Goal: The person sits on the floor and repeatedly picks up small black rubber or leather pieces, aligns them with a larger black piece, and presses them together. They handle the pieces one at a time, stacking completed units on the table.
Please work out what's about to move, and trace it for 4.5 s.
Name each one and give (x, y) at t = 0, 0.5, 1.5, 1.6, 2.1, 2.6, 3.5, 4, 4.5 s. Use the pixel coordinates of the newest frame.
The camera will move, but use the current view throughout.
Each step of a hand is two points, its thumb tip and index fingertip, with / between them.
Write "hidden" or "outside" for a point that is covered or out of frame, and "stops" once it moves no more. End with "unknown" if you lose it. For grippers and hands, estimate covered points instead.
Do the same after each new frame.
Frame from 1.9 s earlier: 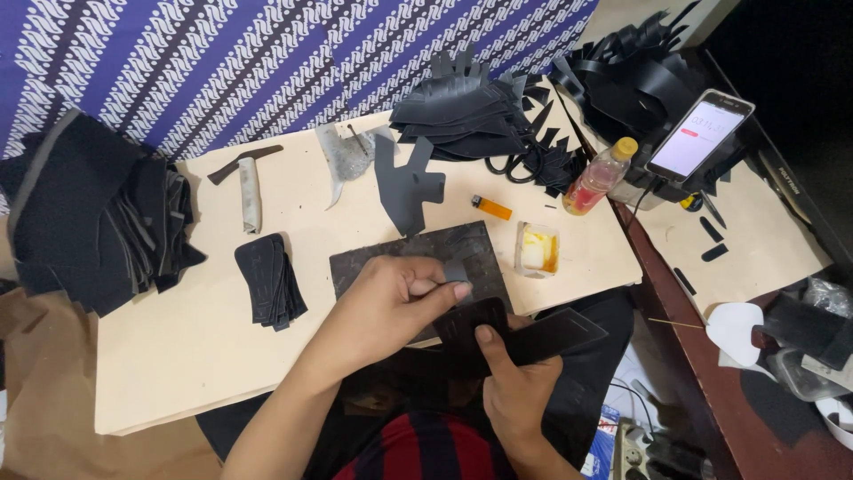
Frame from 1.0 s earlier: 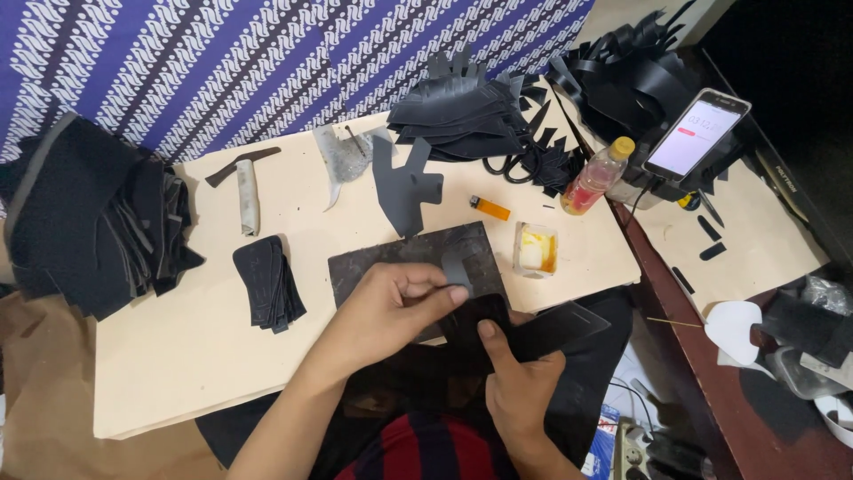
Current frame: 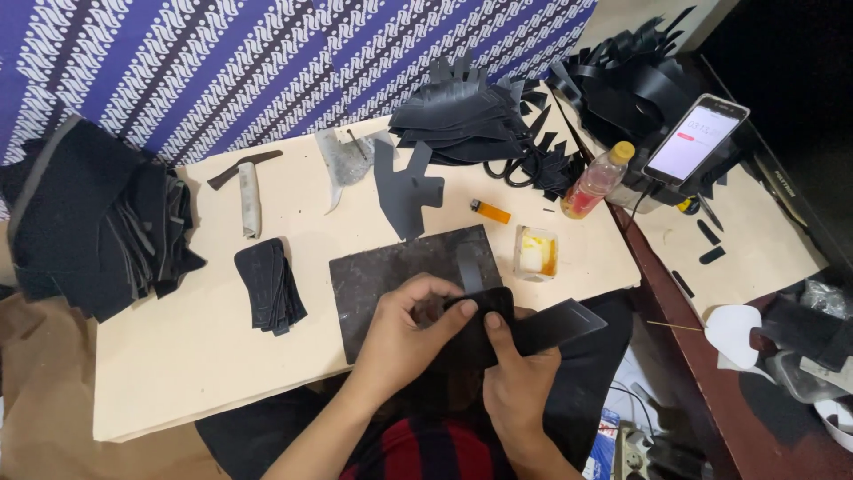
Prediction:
black winged leather piece: (485, 331) (471, 333) (459, 102) stops
black winged leather piece: (395, 193) (395, 193) (395, 193) (393, 178) (404, 178) (489, 277) (533, 338) (490, 356) (499, 345)
small dark leather strip: (468, 267) (448, 276) hidden hidden hidden hidden hidden hidden hidden
small dark leather strip: hidden hidden hidden hidden hidden hidden (423, 244) (439, 280) (451, 280)
left hand: (470, 305)/(465, 304) (462, 303)/(458, 284) (404, 218)/(387, 213) (410, 203)/(387, 197) (398, 202)/(397, 192) (449, 298)/(456, 292) (428, 247)/(439, 246) (453, 295)/(465, 267) (456, 287)/(453, 288)
right hand: (493, 316)/(505, 301) (475, 321)/(486, 314) (476, 120)/(506, 116) (476, 189)/(500, 178) (461, 340)/(459, 333) (476, 318)/(476, 299) (520, 334)/(527, 318) (484, 341)/(493, 336) (490, 333)/(503, 334)

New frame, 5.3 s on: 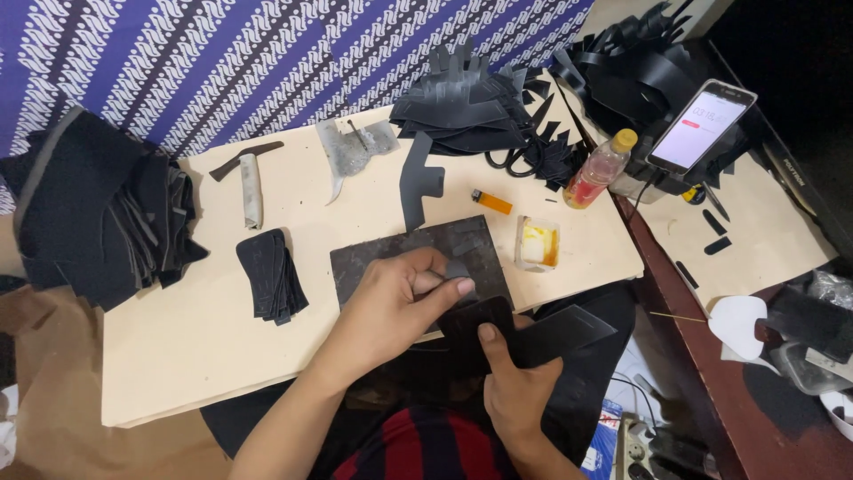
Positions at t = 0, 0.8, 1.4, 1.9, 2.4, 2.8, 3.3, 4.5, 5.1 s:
black winged leather piece: (482, 336) (481, 331) (481, 328) (479, 330) (476, 330) (482, 322) (478, 329) (469, 80) (456, 91)
small dark leather strip: (456, 271) (455, 268) (455, 269) (457, 273) (448, 277) (460, 266) (456, 272) (462, 30) hidden
left hand: (471, 283)/(437, 299) (470, 281)/(435, 297) (468, 287)/(428, 299) (470, 300)/(457, 279) (474, 299)/(464, 311) (464, 307)/(462, 308) (464, 297)/(462, 312) (386, 270)/(384, 265) (418, 188)/(408, 190)
right hand: (485, 327)/(494, 329) (484, 321)/(493, 323) (481, 317)/(490, 315) (482, 316)/(495, 306) (479, 317)/(489, 313) (486, 307)/(503, 294) (480, 313)/(488, 311) (470, 76)/(499, 88) (469, 336)/(467, 330)

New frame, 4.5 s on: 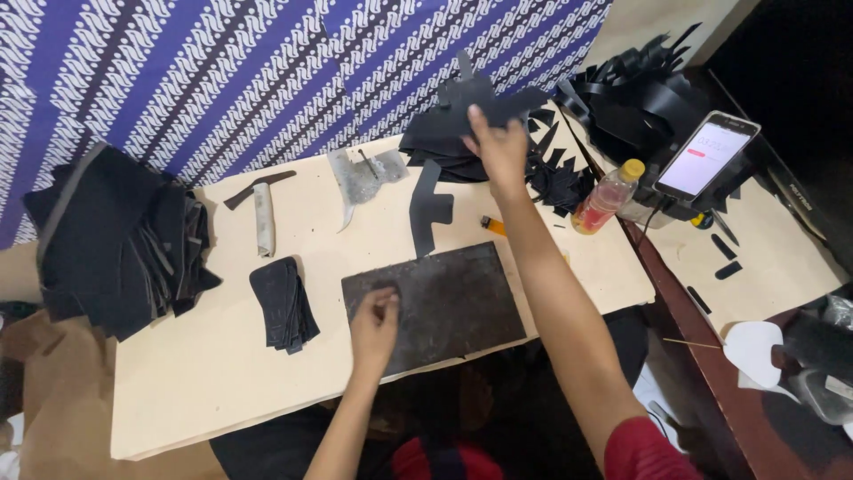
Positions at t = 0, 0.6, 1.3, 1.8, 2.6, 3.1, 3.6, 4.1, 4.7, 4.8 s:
black winged leather piece: (473, 113) (460, 125) stops
black winged leather piece: hidden (429, 202) (564, 343) (528, 357) (481, 364) (470, 381) stops
small dark leather strip: hidden hidden (456, 276) (448, 280) (441, 280) (444, 317) stops
left hand: (394, 297)/(391, 292) (424, 214)/(414, 216) (471, 277)/(458, 265) (455, 282)/(458, 274) (445, 283)/(448, 274) (453, 325)/(454, 341) (455, 332)/(398, 345) (455, 337)/(424, 362) (457, 338)/(404, 355) (458, 340)/(433, 363)
right hand: (474, 109)/(502, 118) (478, 363)/(476, 356) (552, 350)/(553, 336) (522, 342)/(522, 319) (487, 348)/(503, 351) (475, 371)/(504, 372) (480, 368)/(507, 368) stops

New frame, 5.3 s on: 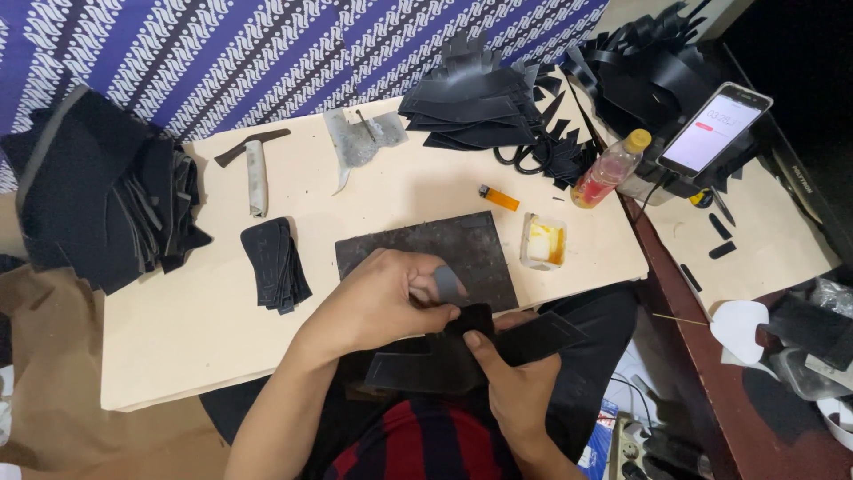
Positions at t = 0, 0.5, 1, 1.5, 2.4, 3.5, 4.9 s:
black winged leather piece: (464, 347) (470, 341) (468, 343) (470, 340) (476, 333) (481, 85) (470, 88)
small dark leather strip: (448, 284) (458, 275) (458, 277) (461, 273) (464, 268) (470, 38) hidden
left hand: (455, 315)/(455, 314) (450, 321)/(452, 323) (460, 311)/(455, 317) (472, 316)/(462, 286) (463, 305)/(462, 305) (365, 317)/(368, 314) (416, 282)/(420, 279)
right hand: (474, 332)/(497, 330) (482, 325)/(504, 325) (479, 327)/(503, 325) (483, 322)/(507, 324) (486, 318)/(504, 316) (480, 86)/(524, 96) (478, 221)/(468, 215)

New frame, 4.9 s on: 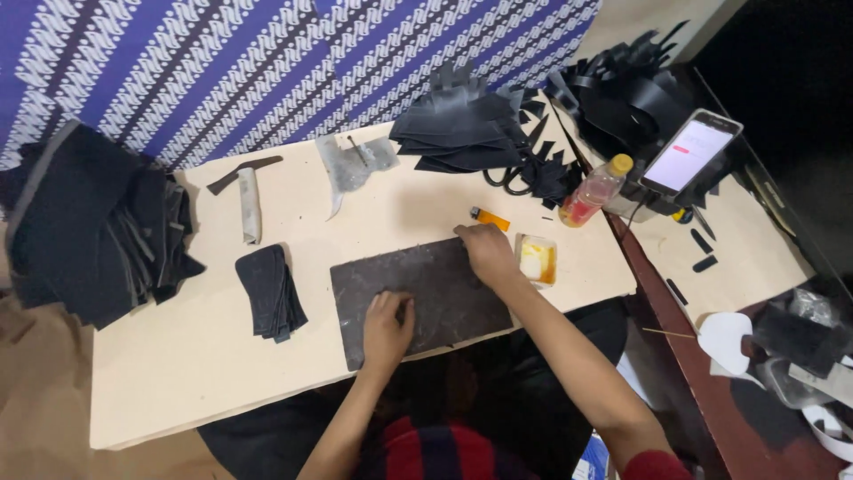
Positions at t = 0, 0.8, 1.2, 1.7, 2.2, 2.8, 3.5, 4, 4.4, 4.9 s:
small dark leather strip: (462, 239) (568, 248) stops
small stack of black leather tongues: (269, 291) (271, 293) (270, 292) (215, 317) (222, 313) stops
square container of yellow glue: (537, 260) (537, 260) (537, 260) (537, 260) (545, 243) stops
worn grey L-shaped sheet: (352, 163) (352, 163) (352, 163) (352, 163) (352, 163) (352, 163) (347, 158) (374, 232) (371, 267) (393, 302)
white curved pointed tool: (336, 201) (336, 201) (336, 201) (336, 201) (336, 201) (336, 201) (350, 202) (367, 276) (368, 320) (379, 363)
metal nail: (357, 149) (357, 149) (357, 149) (357, 149) (357, 149) (357, 149) (367, 147) (404, 200) stops
left hand: (409, 303)/(413, 299) (286, 278)/(264, 295) (279, 277)/(249, 289) (217, 297)/(202, 305) (211, 302)/(194, 313) (343, 201)/(329, 195) (334, 165)/(327, 172) (355, 231)/(348, 228) (357, 266)/(354, 266) (392, 320)/(405, 316)
right hand: (468, 239)/(458, 234) (576, 238)/(583, 231) (621, 260)/(629, 255) (544, 275)/(573, 260) (522, 268)/(574, 227) (487, 274)/(498, 260) (476, 264)/(489, 254) (402, 186)/(410, 187) (433, 218)/(439, 218) (428, 289)/(435, 271)

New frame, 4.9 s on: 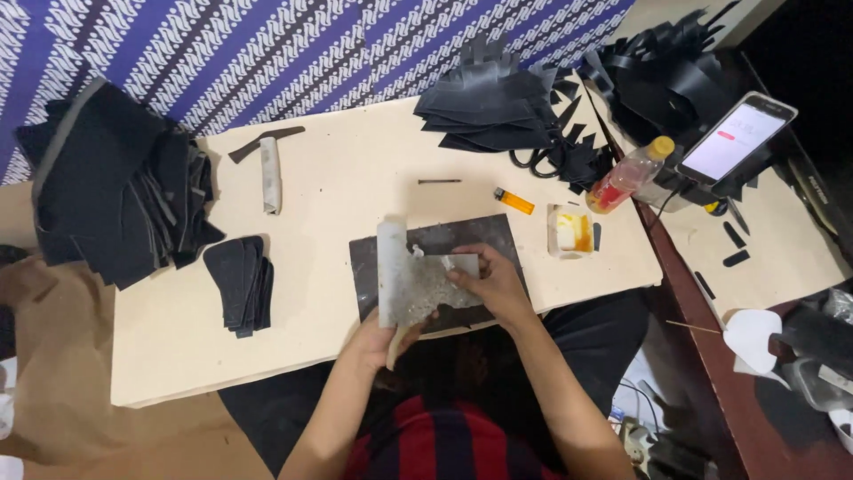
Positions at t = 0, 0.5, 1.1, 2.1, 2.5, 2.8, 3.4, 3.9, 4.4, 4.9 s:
black winged leather piece: (484, 92) (484, 92) (484, 92) (501, 97) (554, 281) (496, 312) (467, 313) (485, 300) (481, 315) (483, 323)
small dark leather strip: hidden hidden hidden hidden (546, 236) (531, 243) (494, 260) (455, 278) (454, 325) hidden
worn grey L-shaped sheet: (420, 284) (434, 291) (448, 289) stops
white curved pointed tool: (397, 344) (351, 204) (382, 206) stops
hammer with white wrapped handle: (269, 168) (269, 168) (269, 168) (276, 164) (322, 216) (356, 260) (361, 276) stops
left hand: (413, 302)/(426, 299) (340, 218)/(316, 195) (449, 328)/(438, 268) (294, 180)/(270, 186) (327, 246)/(314, 246) (365, 290)/(343, 284) (452, 292)/(446, 293) (411, 307)/(433, 309) (437, 318)/(444, 323) (441, 326)/(442, 328)
right hand: (452, 274)/(459, 255) (474, 267)/(474, 254) (438, 185)/(437, 183) (480, 128)/(516, 120) (551, 282)/(562, 285) (519, 295)/(522, 296) (485, 285)/(511, 255) (473, 308)/(483, 289) (475, 314)/(477, 307) (472, 331)/(472, 310)

